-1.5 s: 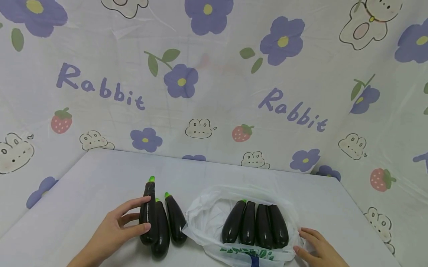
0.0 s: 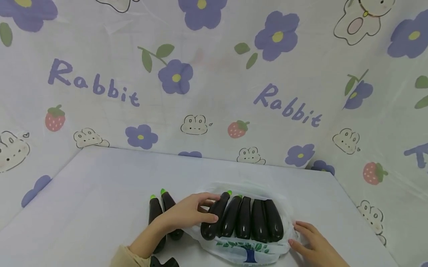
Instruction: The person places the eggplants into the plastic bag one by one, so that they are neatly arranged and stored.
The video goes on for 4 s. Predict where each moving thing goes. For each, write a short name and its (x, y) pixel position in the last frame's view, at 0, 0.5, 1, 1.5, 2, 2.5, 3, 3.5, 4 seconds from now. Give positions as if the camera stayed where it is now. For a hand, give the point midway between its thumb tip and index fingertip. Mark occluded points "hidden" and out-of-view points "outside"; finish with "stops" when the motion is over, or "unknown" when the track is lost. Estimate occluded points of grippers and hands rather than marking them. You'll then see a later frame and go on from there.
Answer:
left hand: (223, 201) (224, 199) (224, 201) (223, 201) (222, 203) (223, 202) (215, 188) (162, 197) (163, 204)

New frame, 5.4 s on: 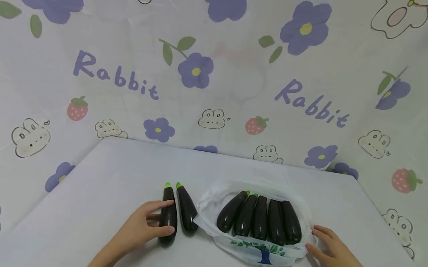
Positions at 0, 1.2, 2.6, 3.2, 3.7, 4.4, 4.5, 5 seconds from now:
dark purple eggplant: (169, 217) (163, 210) (167, 208) (198, 201) (234, 208) (264, 222) (266, 221) (268, 215)
left hand: (181, 206) (176, 203) (177, 200) (207, 195) (242, 203) (270, 212) (272, 211) (274, 205)

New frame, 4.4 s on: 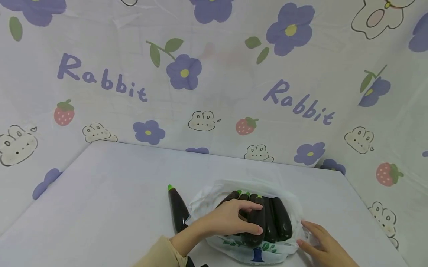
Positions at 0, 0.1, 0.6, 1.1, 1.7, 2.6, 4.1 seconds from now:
left hand: (261, 211) (263, 209) (265, 203) (260, 200) (209, 189) (186, 185) (189, 190)

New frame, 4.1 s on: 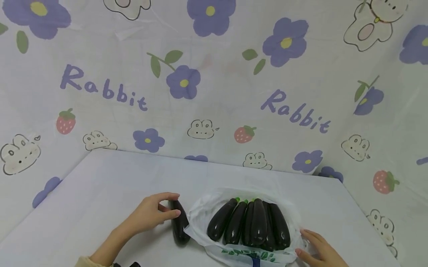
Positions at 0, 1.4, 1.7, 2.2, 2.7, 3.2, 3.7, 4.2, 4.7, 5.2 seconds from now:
dark purple eggplant: (179, 222) (174, 223) (173, 217) (173, 212) (175, 208) (177, 208) (180, 209) (203, 215) (230, 231) (238, 230)
left hand: (187, 197) (192, 206) (189, 203) (189, 199) (189, 196) (191, 196) (195, 198) (214, 203) (238, 214) (247, 212)

